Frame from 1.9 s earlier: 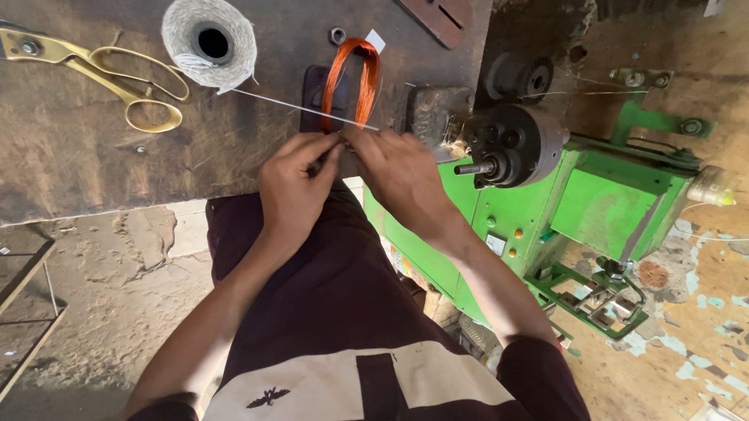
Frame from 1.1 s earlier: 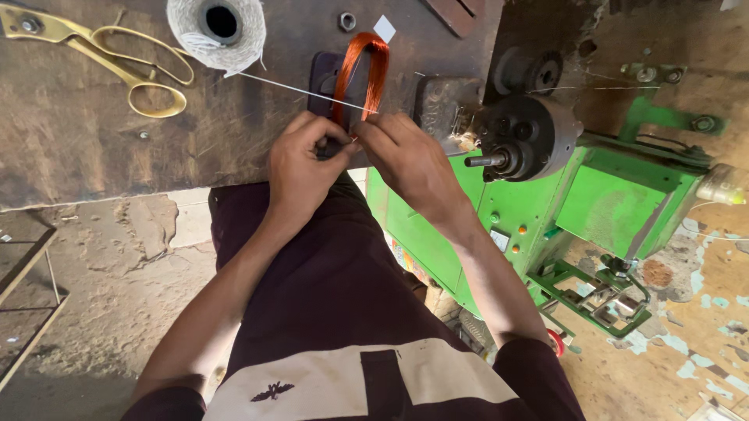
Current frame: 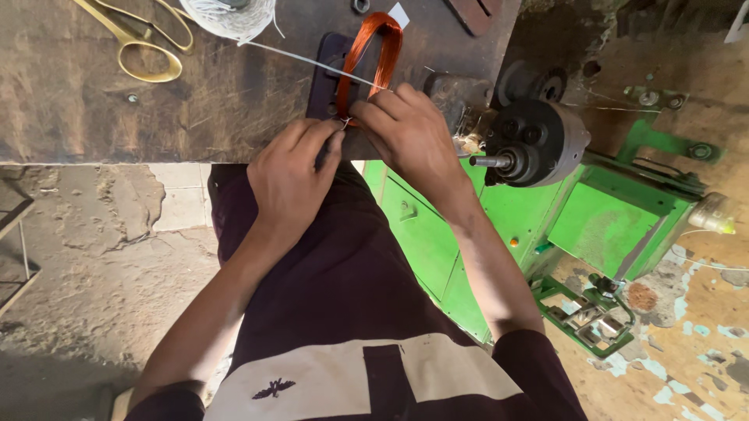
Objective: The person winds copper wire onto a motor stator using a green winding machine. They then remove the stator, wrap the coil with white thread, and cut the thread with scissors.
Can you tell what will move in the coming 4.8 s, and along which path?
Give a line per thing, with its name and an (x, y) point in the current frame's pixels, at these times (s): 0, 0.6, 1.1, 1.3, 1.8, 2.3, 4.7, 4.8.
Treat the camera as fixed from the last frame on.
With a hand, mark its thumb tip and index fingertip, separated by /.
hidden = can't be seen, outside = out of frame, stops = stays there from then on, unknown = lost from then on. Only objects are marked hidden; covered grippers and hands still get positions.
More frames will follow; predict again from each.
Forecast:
copper wire coil: (371, 67) (371, 53) (365, 59) (366, 53) (361, 54) (363, 55) (342, 70) (341, 71)
white thread strand: (318, 64) (329, 44) (319, 50) (319, 52) (323, 51) (328, 41) (329, 51) (324, 49)
left hand: (340, 138)/(333, 128) (345, 131)/(347, 121) (326, 116)/(316, 109) (319, 107)/(310, 101) (316, 99)/(327, 98) (330, 105)/(323, 91) (303, 119)/(279, 96) (301, 122)/(277, 98)
right hand: (360, 130)/(355, 109) (350, 114)/(335, 94) (359, 94)/(350, 76) (354, 92)/(349, 74) (346, 99)/(341, 81) (341, 102)/(341, 89) (592, 116)/(697, 30) (567, 197)/(658, 108)

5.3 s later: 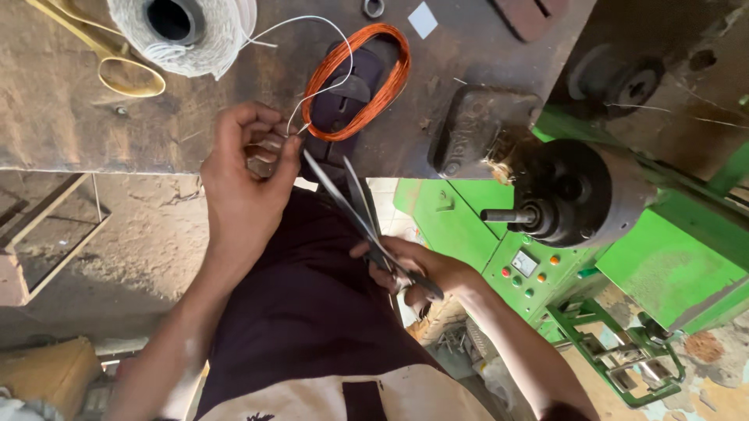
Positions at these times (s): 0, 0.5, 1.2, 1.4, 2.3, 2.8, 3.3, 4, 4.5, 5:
black-handled scissors: (374, 237) (330, 191) (373, 235) (449, 166) (412, 84) (429, 41) (390, 238) (353, 228) hidden hidden
white thread strand: (341, 35) (339, 37) (295, 40) stops
left hand: (297, 141)/(271, 114) (302, 155)/(275, 135) (144, 102)/(136, 84) (228, 127)/(229, 108) (315, 135)/(303, 128) (289, 197)/(284, 188) (276, 205)/(270, 196) (276, 218)/(269, 210) (379, 263)/(377, 252) (401, 279)/(403, 268)
right hand: (413, 314)/(354, 252) (348, 272)/(311, 195) (398, 316)/(377, 219) (389, 227)/(442, 148) (371, 89)/(418, 51) (386, 59)/outside (413, 281)/(392, 221) (387, 267)/(369, 209) unknown

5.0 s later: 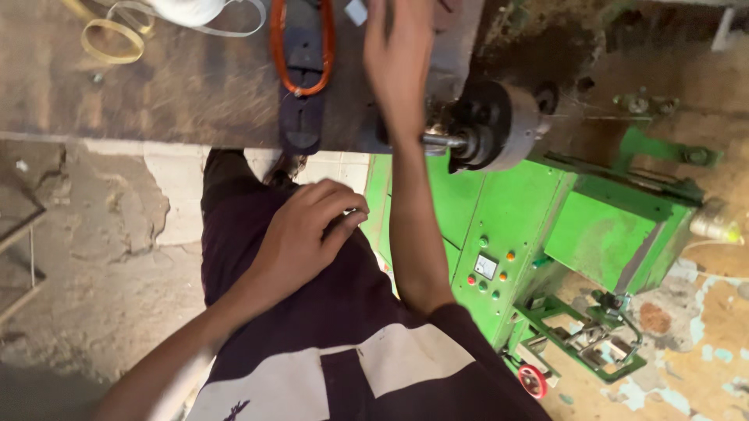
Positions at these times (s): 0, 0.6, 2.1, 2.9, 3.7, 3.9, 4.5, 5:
copper wire coil: (302, 36) (302, 36) (297, 17) (173, 235) outside outside outside outside
left hand: (362, 219)/(363, 208) (403, 117)/(402, 112) (252, 365)/(262, 336) outside outside outside outside outside
right hand: outside (410, 183)/(405, 174) (307, 80)/(305, 63) (240, 210)/(232, 186) outside outside outside outside

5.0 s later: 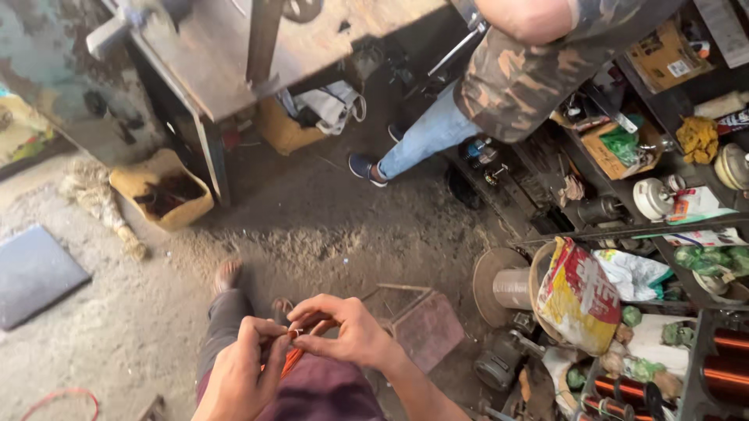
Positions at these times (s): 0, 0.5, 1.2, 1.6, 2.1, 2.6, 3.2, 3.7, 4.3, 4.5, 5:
copper wire coil: (293, 354) (207, 191) (191, 196) (168, 176) (231, 192) (272, 196) (223, 180) (124, 62) (203, 53) (205, 57) (200, 60)
left hand: (285, 343)/(273, 332) (183, 188)/(191, 175) (164, 195)/(173, 194) (156, 167)/(163, 168) (218, 191)/(220, 186) (258, 197)/(265, 195) (181, 193)/(192, 179) (84, 84)/(93, 87) (185, 54)/(192, 59) (188, 57)/(192, 61) (172, 70)/(158, 72)
right hand: (302, 344)/(295, 322) (247, 175)/(243, 171) (239, 181)/(241, 182) (171, 188)/(163, 109) (247, 187)/(250, 166) (286, 204)/(295, 185) (230, 181)/(234, 151) (221, 136)/(226, 119) (218, 173)/(224, 171) (220, 179)/(225, 178) (228, 184)/(237, 179)

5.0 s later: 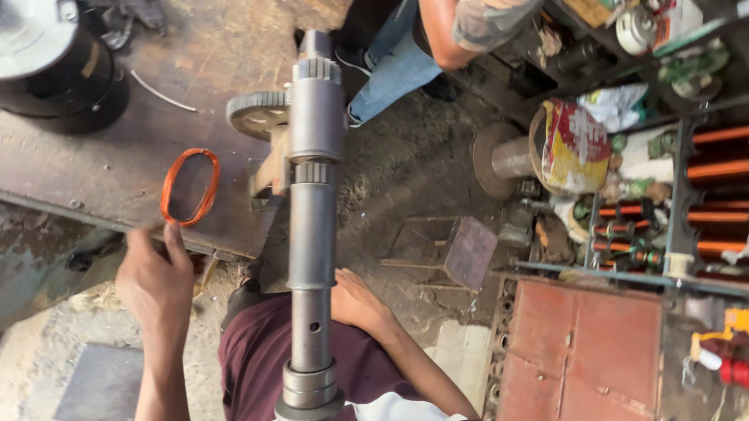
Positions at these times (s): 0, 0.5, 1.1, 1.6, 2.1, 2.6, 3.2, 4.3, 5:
left hand: (177, 228)/(160, 234) (379, 330)/(359, 335) outside outside outside outside outside outside outside
right hand: (304, 296)/(303, 282) (394, 340)/(402, 342) outside outside outside outside outside outside outside

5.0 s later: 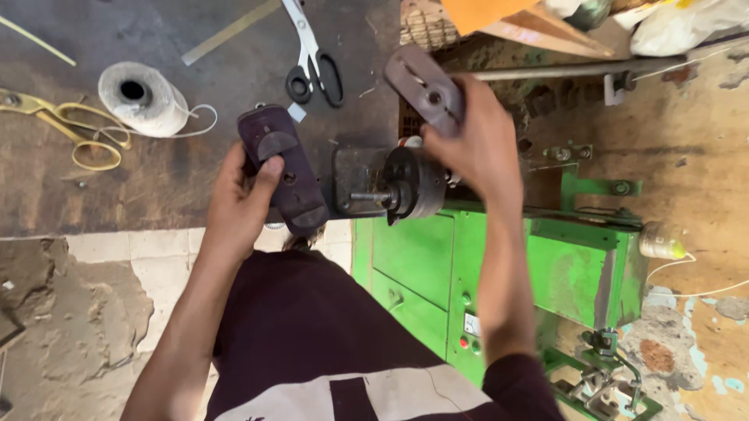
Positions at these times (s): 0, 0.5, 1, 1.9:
dark purple coil former plate: (283, 171) (290, 143) (264, 130) (387, 218)
brown slotted plate: (426, 90) (328, 197) (303, 200) (352, 211)
left hand: (275, 163)/(272, 140) (317, 214)/(291, 153) (290, 200)/(272, 157) (327, 205)/(348, 187)
right hand: (428, 132)/(453, 83) (311, 240)/(368, 186) (345, 258)/(357, 197) (348, 224)/(390, 193)

